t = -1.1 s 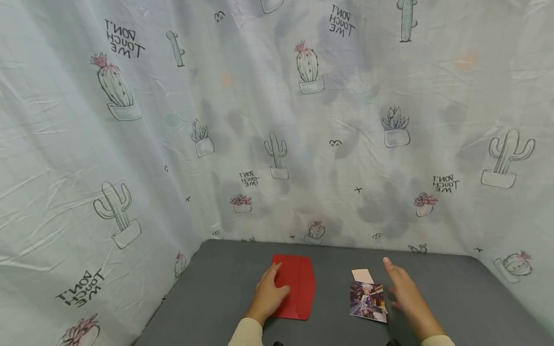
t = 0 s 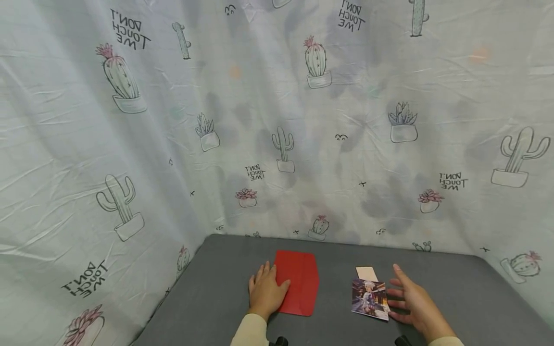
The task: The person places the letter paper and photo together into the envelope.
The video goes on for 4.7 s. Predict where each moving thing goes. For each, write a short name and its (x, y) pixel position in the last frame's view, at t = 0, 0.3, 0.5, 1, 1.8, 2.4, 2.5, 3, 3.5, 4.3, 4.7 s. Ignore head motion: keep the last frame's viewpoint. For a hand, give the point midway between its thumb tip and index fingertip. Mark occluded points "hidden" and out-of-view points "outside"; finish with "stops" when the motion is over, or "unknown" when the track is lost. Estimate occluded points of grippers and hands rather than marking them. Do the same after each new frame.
illustrated photo card: (370, 299) (368, 299) (364, 299) (353, 300) (347, 300) (344, 298) (343, 296) (344, 289) (339, 288) (331, 289) (329, 289)
right hand: (395, 276) (392, 274) (389, 275) (380, 278) (367, 286) (355, 291) (356, 289) (359, 285) (353, 285) (346, 286) (344, 285)

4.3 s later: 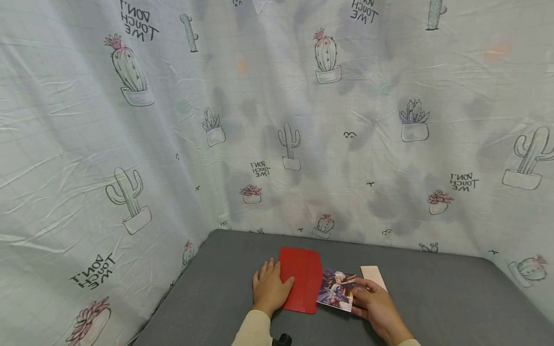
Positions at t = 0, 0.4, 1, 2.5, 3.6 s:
illustrated photo card: (337, 289) (334, 289) (330, 289) (322, 289) (317, 292)
right hand: (352, 287) (349, 286) (346, 286) (336, 285) (328, 288)

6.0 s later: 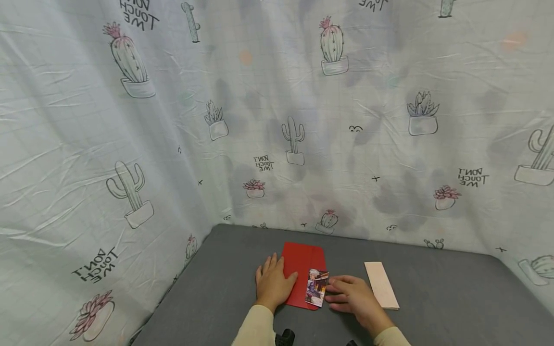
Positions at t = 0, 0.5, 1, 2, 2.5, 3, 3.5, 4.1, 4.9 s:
right hand: (328, 282) (324, 281) (322, 279) (312, 276) (314, 278) (331, 272) (349, 266) (384, 267) (395, 274)

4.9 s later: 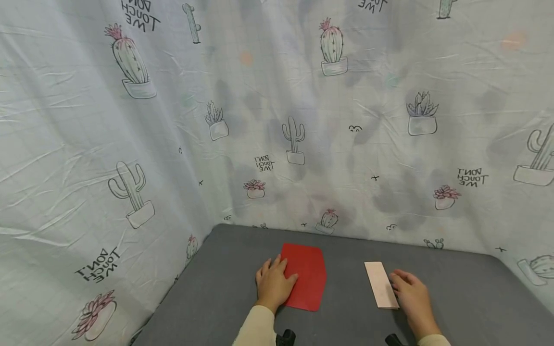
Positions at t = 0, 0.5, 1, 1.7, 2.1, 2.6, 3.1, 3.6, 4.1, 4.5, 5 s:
folded pale pink letter paper: (381, 284) (379, 284) (378, 282) (382, 279) (383, 274) (375, 279) (371, 279) (367, 275) (359, 276) (352, 278) (344, 279)
right hand: (395, 274) (389, 284) (386, 280) (393, 275) (391, 276) (382, 279) (376, 282) (373, 282) (366, 282) (359, 283) (350, 284)

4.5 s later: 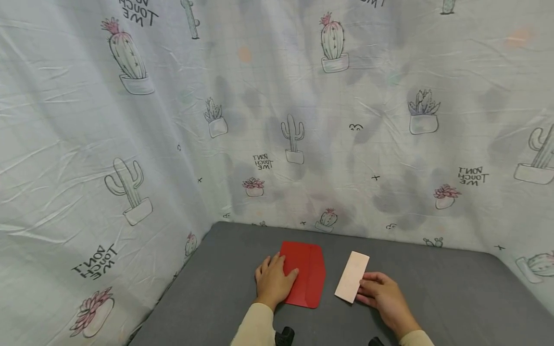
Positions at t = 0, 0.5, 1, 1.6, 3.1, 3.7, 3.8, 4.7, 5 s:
folded pale pink letter paper: (351, 277) (343, 277) (337, 278) (330, 280) (319, 281) (316, 282) stops
right hand: (358, 282) (349, 282) (343, 283) (335, 284) (328, 281) (324, 281) (324, 281) stops

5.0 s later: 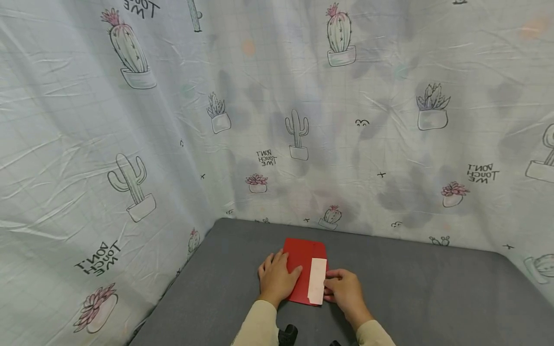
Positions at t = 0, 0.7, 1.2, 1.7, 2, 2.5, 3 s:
right hand: (323, 281) (324, 279) (323, 281) (315, 281) (313, 280) (311, 278) (318, 275)

